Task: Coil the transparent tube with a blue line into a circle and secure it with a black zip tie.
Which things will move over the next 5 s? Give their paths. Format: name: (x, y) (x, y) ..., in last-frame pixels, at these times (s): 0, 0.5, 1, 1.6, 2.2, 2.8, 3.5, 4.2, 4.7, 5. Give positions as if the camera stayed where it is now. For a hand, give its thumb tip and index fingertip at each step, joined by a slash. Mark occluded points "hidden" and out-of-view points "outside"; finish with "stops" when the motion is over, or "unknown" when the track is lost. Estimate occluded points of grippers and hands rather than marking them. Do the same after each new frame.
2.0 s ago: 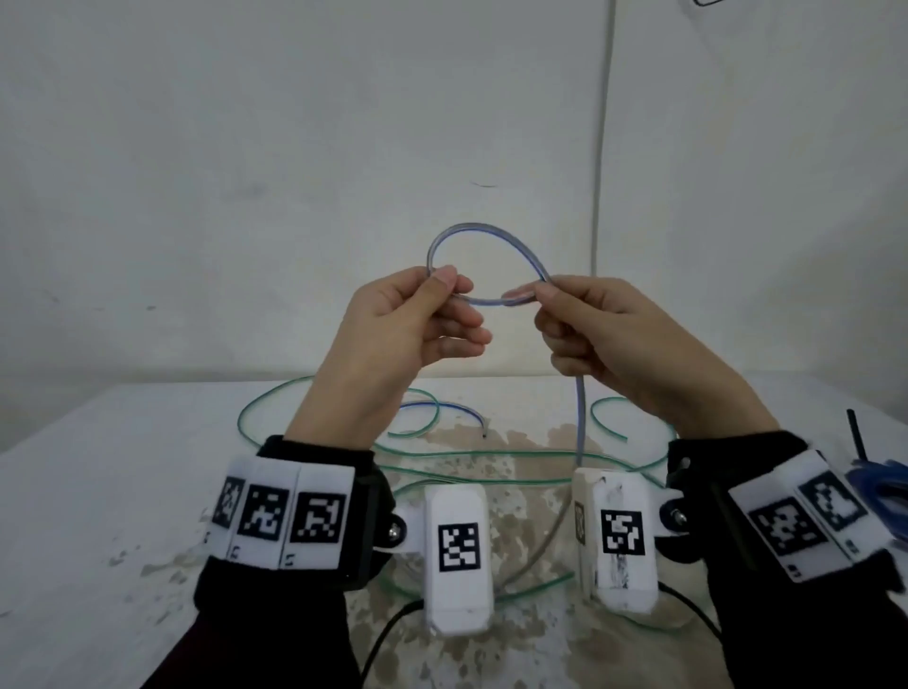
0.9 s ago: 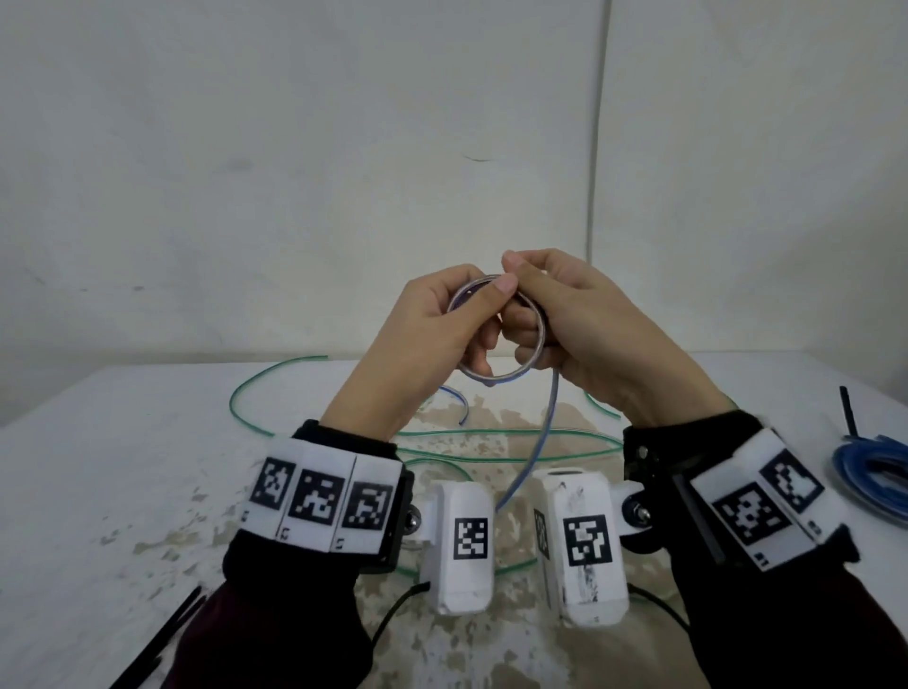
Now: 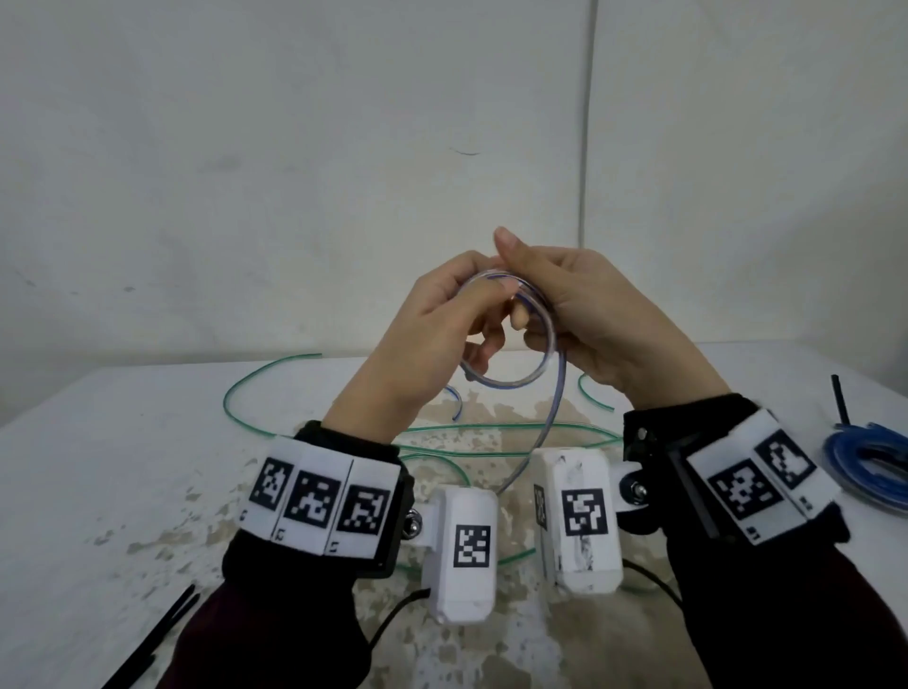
left hand: (507, 284)/(512, 303) (485, 292)/(473, 321) (450, 253)/(449, 275) (486, 258)/(479, 318) (439, 255)/(449, 296) (450, 261)/(454, 294) (421, 233)/(431, 273) (461, 256)/(461, 305) (430, 241)/(438, 292) (441, 242)/(447, 298)
right hand: (494, 234)/(484, 283) (522, 263)/(529, 308) (497, 235)/(509, 281) (501, 242)/(510, 295) (486, 255)/(476, 305) (496, 248)/(493, 296) (494, 238)/(472, 281) (494, 248)/(490, 300) (480, 253)/(463, 304) (479, 252)/(471, 302)

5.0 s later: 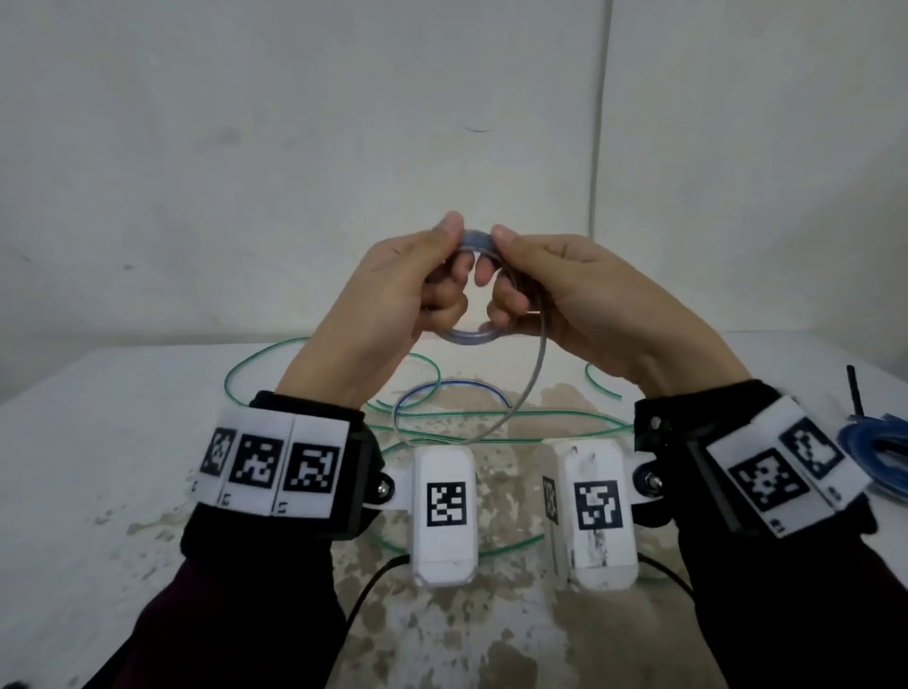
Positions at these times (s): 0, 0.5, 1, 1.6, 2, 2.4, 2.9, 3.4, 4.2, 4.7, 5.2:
left hand: (453, 216)/(459, 275) (443, 197)/(441, 255) (473, 239)/(497, 276) (496, 268)/(520, 294) (498, 263)/(490, 301) (443, 197)/(452, 238) (368, 173)/(379, 215) (415, 193)/(415, 240) (454, 197)/(461, 247) (448, 190)/(463, 249) (461, 223)/(465, 272)
right hand: (493, 227)/(484, 279) (509, 213)/(495, 263) (510, 212)/(509, 266) (508, 228)/(516, 253) (504, 231)/(502, 257) (514, 198)/(506, 246) (494, 310)/(484, 336) (523, 237)/(496, 255) (523, 198)/(509, 259) (527, 193)/(502, 255) (506, 214)/(494, 268)

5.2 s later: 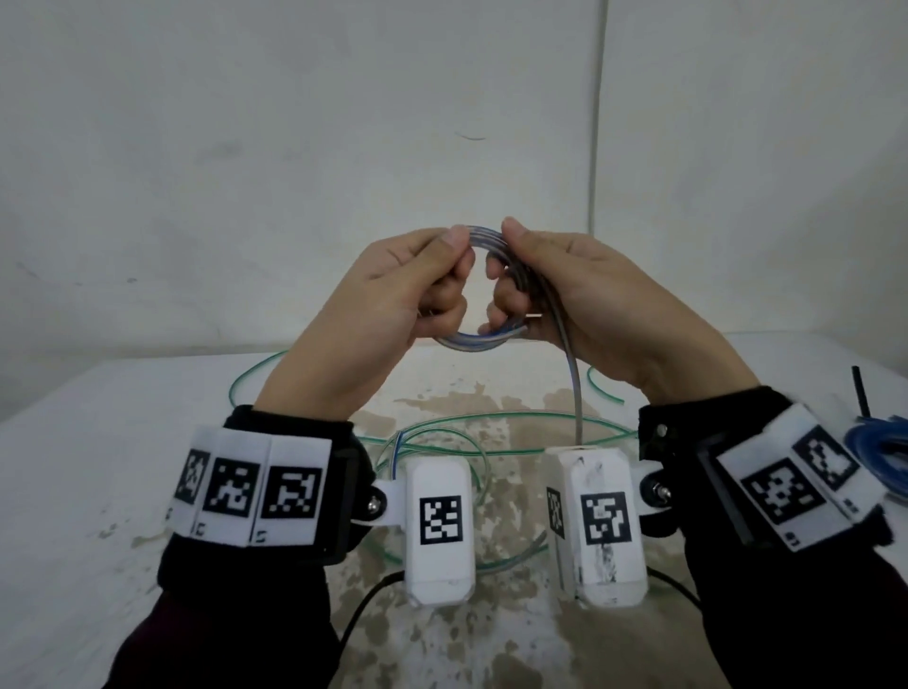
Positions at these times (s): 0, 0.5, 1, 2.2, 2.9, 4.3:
left hand: (456, 233)/(461, 282) (416, 199)/(425, 245) (400, 190)/(415, 236) (454, 217)/(465, 262) (483, 237)/(471, 301) (459, 227)/(455, 277)
right hand: (502, 223)/(491, 277) (475, 254)/(480, 271) (487, 220)/(451, 264) (514, 215)/(501, 271) (508, 222)/(535, 283) (505, 215)/(494, 268)

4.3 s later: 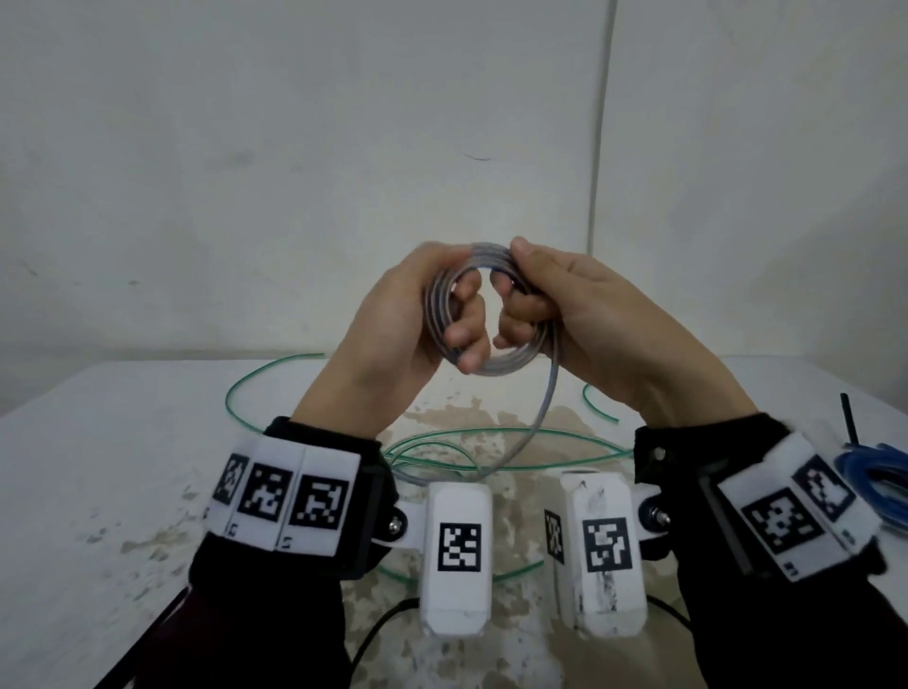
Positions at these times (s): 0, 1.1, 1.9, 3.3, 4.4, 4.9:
left hand: (465, 248)/(460, 296) (500, 297)/(504, 288) (486, 274)/(511, 324) (429, 216)/(437, 264) (457, 231)/(473, 269) (479, 272)/(477, 310)
right hand: (510, 238)/(498, 288) (565, 212)/(544, 257) (512, 262)/(510, 306) (518, 239)/(476, 272) (543, 228)/(515, 266) (510, 252)/(496, 290)

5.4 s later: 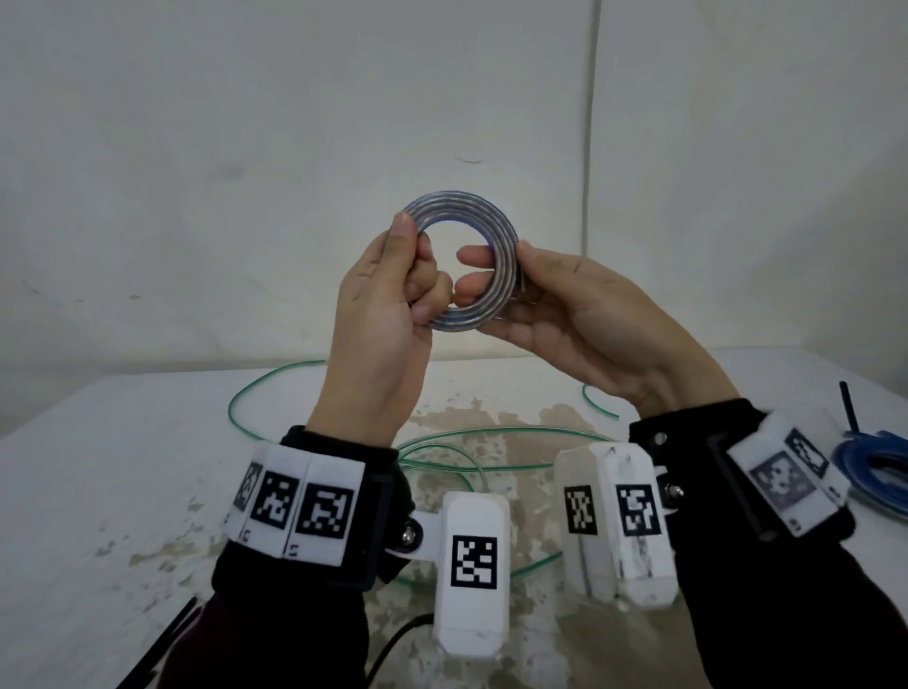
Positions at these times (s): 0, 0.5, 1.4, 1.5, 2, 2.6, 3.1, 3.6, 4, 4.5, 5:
black zip tie: (162, 642) (129, 673) outside outside (121, 470) (440, 318) (492, 395) (415, 334) (431, 287) (444, 298) (484, 333)
left hand: (400, 220)/(429, 257) (405, 241)/(437, 293) outside/(94, 685) outside/(92, 679) (136, 470)/(139, 479) (421, 295)/(403, 250) (475, 307)/(471, 330) (423, 276)/(411, 304) (417, 270)/(447, 278) (413, 272)/(452, 256) (465, 303)/(494, 310)
right hand: (518, 246)/(464, 262) (495, 229)/(488, 282) (158, 475)/(171, 551) (156, 479)/(169, 556) (234, 387)/(241, 463) (494, 306)/(519, 376) (482, 305)/(508, 366) (450, 330)/(438, 275) (446, 266)/(465, 325) (449, 274)/(468, 333) (473, 277)/(479, 289)

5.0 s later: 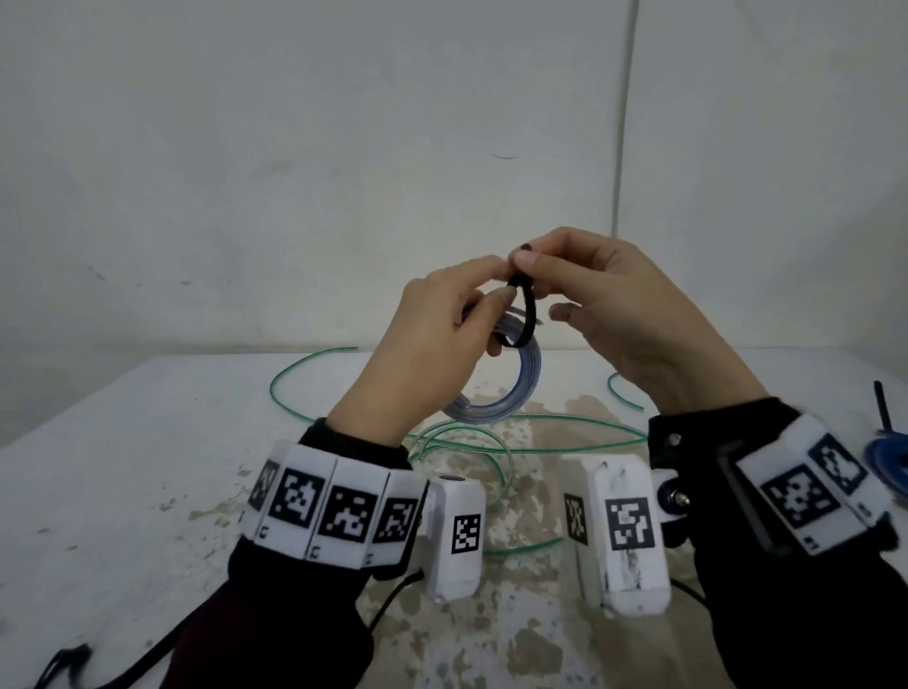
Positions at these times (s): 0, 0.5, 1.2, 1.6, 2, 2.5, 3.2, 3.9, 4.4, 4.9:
black zip tie: (529, 305) (525, 285) (521, 264) (528, 268) (534, 255) (547, 256) (494, 264) (510, 269) (524, 243) (572, 216)
left hand: (505, 285)/(531, 293) (503, 288)/(516, 323) (498, 281)/(506, 307) (509, 286)/(511, 319) (529, 282)/(543, 320) (539, 295)/(549, 332) (471, 291)/(493, 296) (486, 298)/(508, 318) (514, 279)/(522, 301) (504, 309)/(525, 291)
right hand: (513, 262)/(519, 271) (533, 246)/(517, 266) (507, 263)/(528, 272) (519, 261)/(538, 269) (516, 257)/(544, 267) (531, 259)/(554, 271) (505, 322)/(494, 317) (496, 290)/(516, 295) (506, 258)/(527, 273) (557, 225)/(574, 237)

